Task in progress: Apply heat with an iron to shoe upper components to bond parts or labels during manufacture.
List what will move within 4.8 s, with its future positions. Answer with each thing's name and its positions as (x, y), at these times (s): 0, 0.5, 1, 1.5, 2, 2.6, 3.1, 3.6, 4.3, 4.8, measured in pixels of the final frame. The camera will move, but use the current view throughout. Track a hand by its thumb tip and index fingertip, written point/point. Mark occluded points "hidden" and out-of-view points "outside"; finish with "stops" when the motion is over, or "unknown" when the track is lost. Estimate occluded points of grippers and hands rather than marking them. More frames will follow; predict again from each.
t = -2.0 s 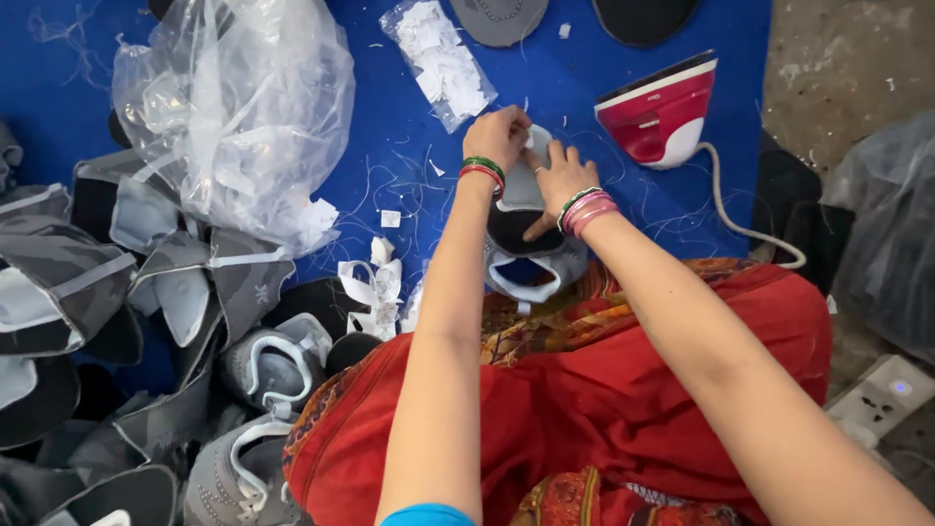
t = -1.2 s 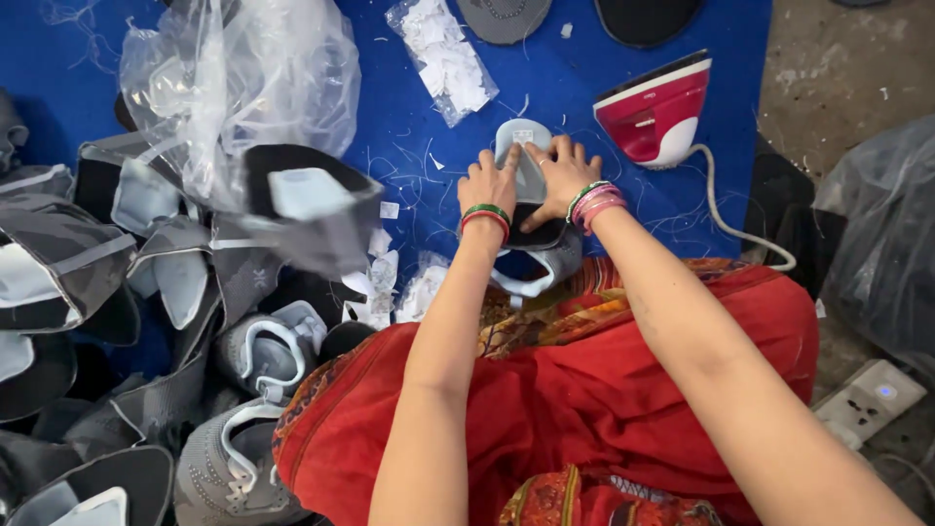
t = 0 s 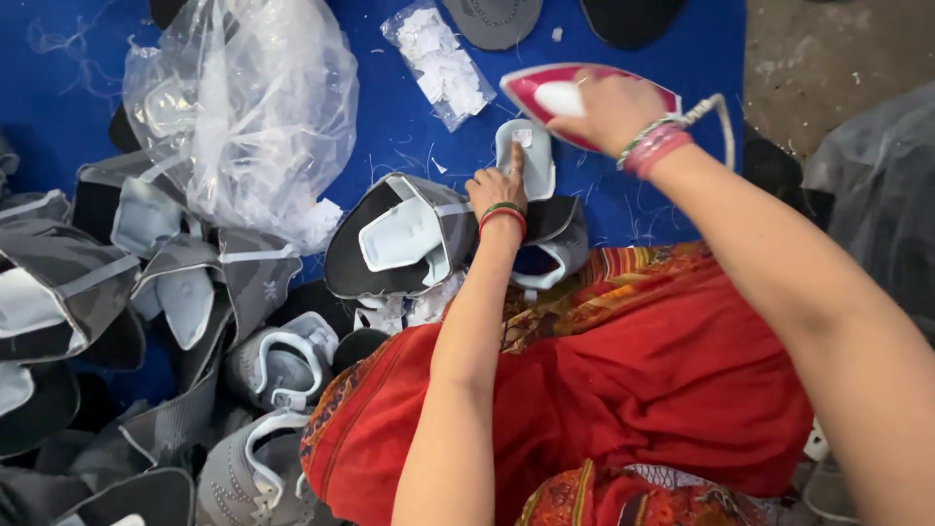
pink and white iron: (587, 105) (599, 105) (592, 135) (580, 144) (578, 106) (571, 144) (600, 53) (609, 95) (614, 71) (614, 71)
grey shoe upper: (538, 222) (525, 224) (522, 224) (521, 227) (527, 224) (521, 226) (528, 226) outside hidden hidden
grey shoe upper: (400, 237) (400, 237) (400, 237) (400, 237) (400, 237) (400, 237) (400, 237) (400, 237) (387, 238) (501, 140)
left hand: (509, 181)/(515, 141) (570, 239)/(551, 197) (567, 242)/(562, 200) (568, 239)/(561, 199) (571, 237)/(562, 199) (566, 244)/(558, 200) (568, 238)/(561, 199) outside (431, 180)/(406, 164) (467, 106)/(467, 58)
right hand: (553, 123)/(592, 86) (539, 137)/(558, 102) (539, 169)/(554, 135) (538, 165)/(556, 130) (527, 146)/(542, 116) (527, 159)/(542, 131) (596, 61)/(635, 51) (599, 114)/(632, 96) (722, 450)/(685, 428) (557, 112)/(569, 57)

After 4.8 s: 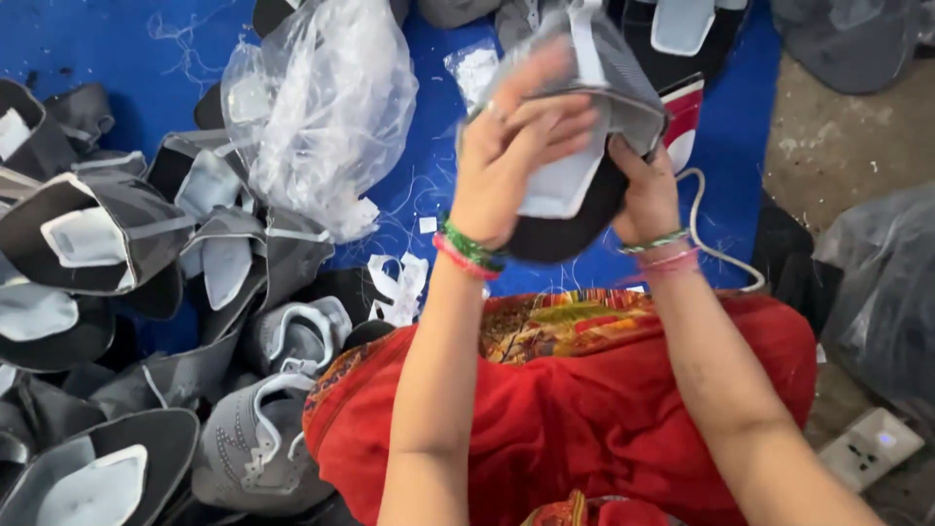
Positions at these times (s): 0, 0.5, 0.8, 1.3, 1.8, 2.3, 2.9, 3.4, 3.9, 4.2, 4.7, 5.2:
pink and white iron: (678, 124) (678, 124) (678, 124) (678, 124) (678, 124) (678, 124) (678, 124) (678, 124) (678, 124) (611, 120) (589, 160) (590, 154)
grey shoe upper: (567, 139) (578, 168) (572, 218) (561, 254) (555, 246) (559, 249) (562, 250) (557, 250) (553, 247) (555, 248) (541, 253) (549, 244)
small white label: hidden hidden hidden hidden (516, 148) (494, 137) (559, 183) (554, 182) (552, 182) (555, 182) hidden hidden
left hand: (537, 122)/(544, 85) (562, 198)/(542, 149) (574, 213)/(551, 212) (523, 159)/(523, 141) (508, 145)/(508, 139) (493, 136)/(490, 134) (554, 175)/(555, 175) (541, 219)/(551, 188) (540, 219)/(548, 185) (538, 223)/(551, 186) (590, 237)/(559, 219) (616, 268)/(575, 216)
right hand: (607, 147)/(624, 106) (634, 129)/(593, 133) (614, 154)/(618, 149) (546, 297)/(540, 280) (564, 257)/(565, 208) (561, 262)/(567, 207) (559, 264)/(568, 194) (560, 264)/(559, 186) (646, 190)/(687, 178) (612, 143)/(636, 124) (555, 190)/(580, 165) (558, 185)/(584, 165)

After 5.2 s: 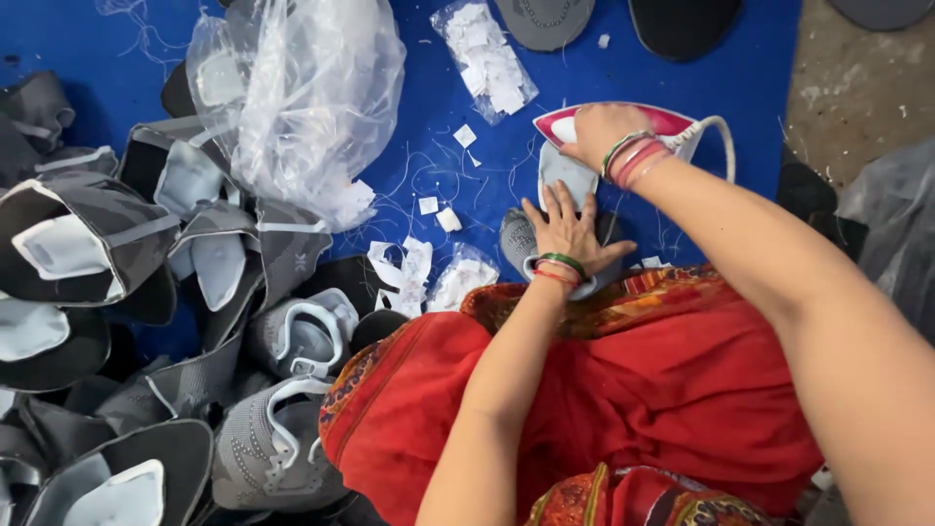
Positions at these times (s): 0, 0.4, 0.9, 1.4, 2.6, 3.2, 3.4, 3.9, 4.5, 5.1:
pink and white iron: (618, 134) (614, 135) (606, 133) (620, 139) (702, 96) stops
grey shoe upper: (565, 234) (561, 231) (561, 229) (560, 232) (574, 239) (564, 94) (559, 125) outside hidden hidden
grey shoe upper: (212, 256) (212, 256) (212, 256) (212, 256) (212, 256) (212, 256) (212, 256) (220, 287) (382, 74) (608, 136)
small white label: hidden hidden hidden hidden (582, 161) (548, 51) (562, 31) hidden hidden hidden
left hand: (633, 247)/(584, 189) (617, 230)/(583, 186) (616, 232)/(584, 184) (619, 228)/(582, 186) (625, 268)/(582, 198) (571, 185)/(591, 162) (403, 159)/(436, 139) (281, 287)/(262, 297) (383, 168)/(358, 113) (599, 167)/(602, 132)
right hand: (565, 155)/(592, 129) (562, 151)/(591, 122) (561, 149)/(592, 123) (571, 164)/(594, 135) (582, 176)/(583, 164) (639, 116)/(593, 111) (632, 116)/(589, 110) outside (529, 260)/(563, 139) (673, 96)/(626, 103)

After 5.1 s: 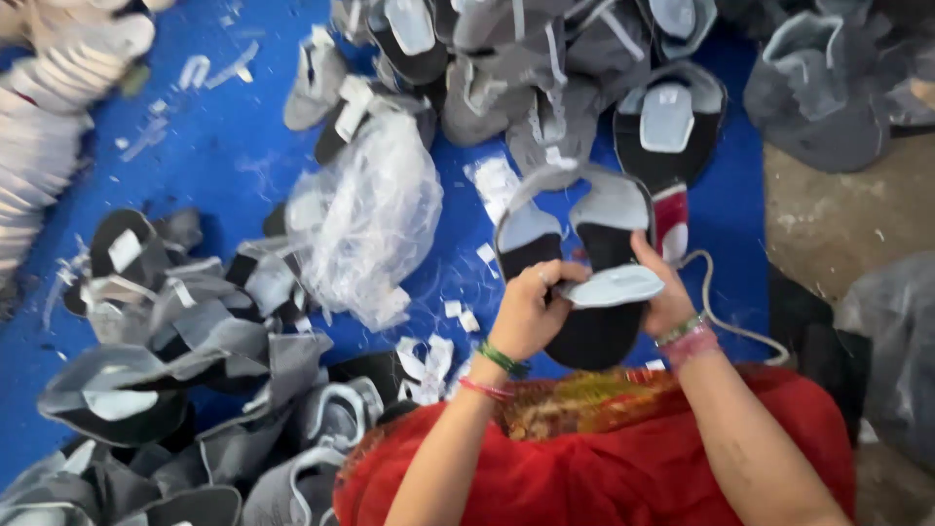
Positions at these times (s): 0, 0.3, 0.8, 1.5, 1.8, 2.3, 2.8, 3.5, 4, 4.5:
pink and white iron: (669, 224) (669, 224) (669, 224) (669, 224) (669, 224) (669, 224) (669, 224) (669, 224) (669, 224) (625, 252)
grey shoe upper: (577, 263) (574, 245) (571, 280) (565, 342) (566, 350) (574, 353) (583, 352) (588, 357) stops
left hand: (565, 285)/(564, 259) (559, 271)/(556, 243) (553, 260)/(546, 264) (415, 310)/(414, 305) (400, 299)/(399, 302) (393, 289)/(391, 288) (580, 271)/(590, 269) (545, 279)/(548, 251) (573, 312)/(586, 283) (578, 312)/(590, 283)
right hand: (638, 235)/(605, 240) (635, 210)/(603, 205) (610, 256)/(623, 230) (569, 365)/(540, 338) (569, 366)/(543, 342) (573, 360)/(569, 335) (588, 359)/(600, 298) (588, 363)/(597, 288) (655, 333)/(693, 319) (624, 251)/(653, 230)

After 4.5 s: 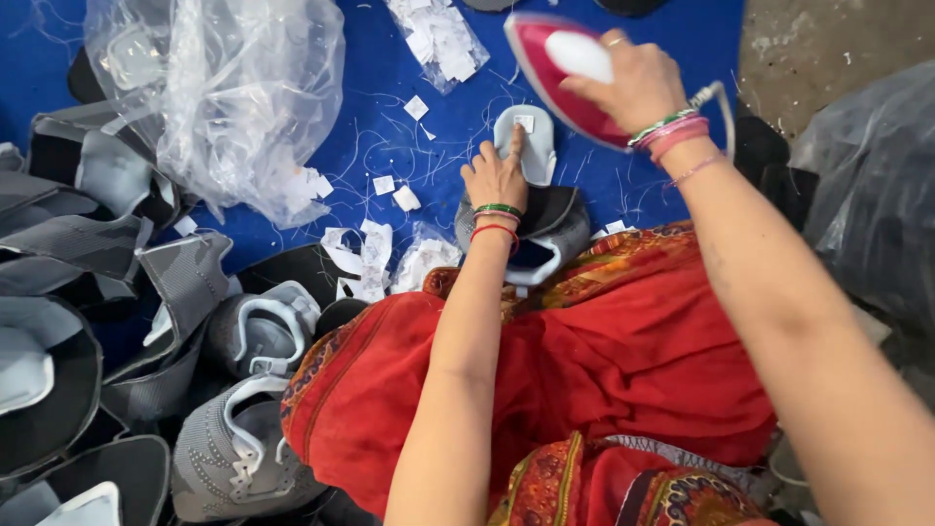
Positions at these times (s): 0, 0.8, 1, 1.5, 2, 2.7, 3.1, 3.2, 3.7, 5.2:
pink and white iron: (581, 76) (573, 119) (566, 120) (570, 83) (627, 19) outside stops
grey shoe upper: (526, 212) (523, 214) (521, 214) (522, 211) (524, 210) (524, 209) (524, 207) (533, 211) outside hidden
grey shoe upper: (70, 256) (70, 256) (70, 256) (70, 256) (70, 256) (70, 256) (70, 256) (70, 256) (70, 256) (18, 251)
left hand: (506, 163)/(518, 127) (578, 235)/(543, 181) (576, 238)/(542, 183) (576, 239)/(545, 180) (575, 243)/(545, 181) (576, 240)/(545, 177) (572, 237)/(547, 176) (553, 193)/(539, 173) (501, 231)/(498, 206) (19, 258)/(4, 279)
right hand: (567, 78)/(601, 47) (525, 140)/(550, 110) (527, 135)/(551, 103) (534, 116)/(562, 80) (622, 2)/outside (571, 145)/(576, 129) (527, 119)/(529, 109) (546, 109)/(551, 98) outside unknown

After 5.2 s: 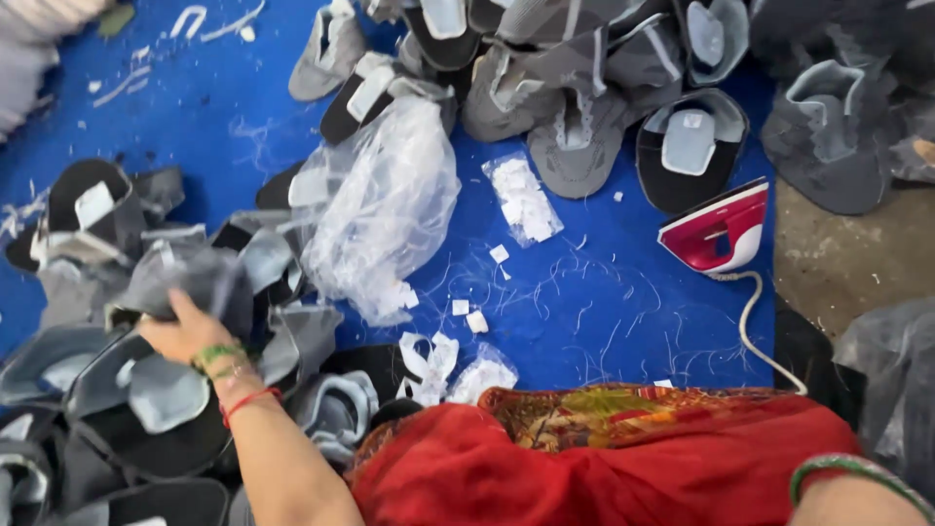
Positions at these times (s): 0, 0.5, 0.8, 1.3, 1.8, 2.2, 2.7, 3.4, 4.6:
grey shoe upper: (187, 289) (572, 228) (581, 238) (593, 323) (573, 331) (575, 345) (566, 357) (579, 368) (571, 360)
small white label: (500, 253) (500, 253) (500, 253) (500, 253) (500, 253) (526, 251) (631, 244) (584, 293) (578, 290)
left hand: (188, 294)/(169, 306) (520, 229)/(545, 221) (549, 246)/(534, 213) (592, 290)/(578, 288) (491, 251)/(494, 244) (517, 255)/(517, 247) (597, 243)/(605, 228) (564, 290)/(568, 285) (559, 324)/(564, 294)

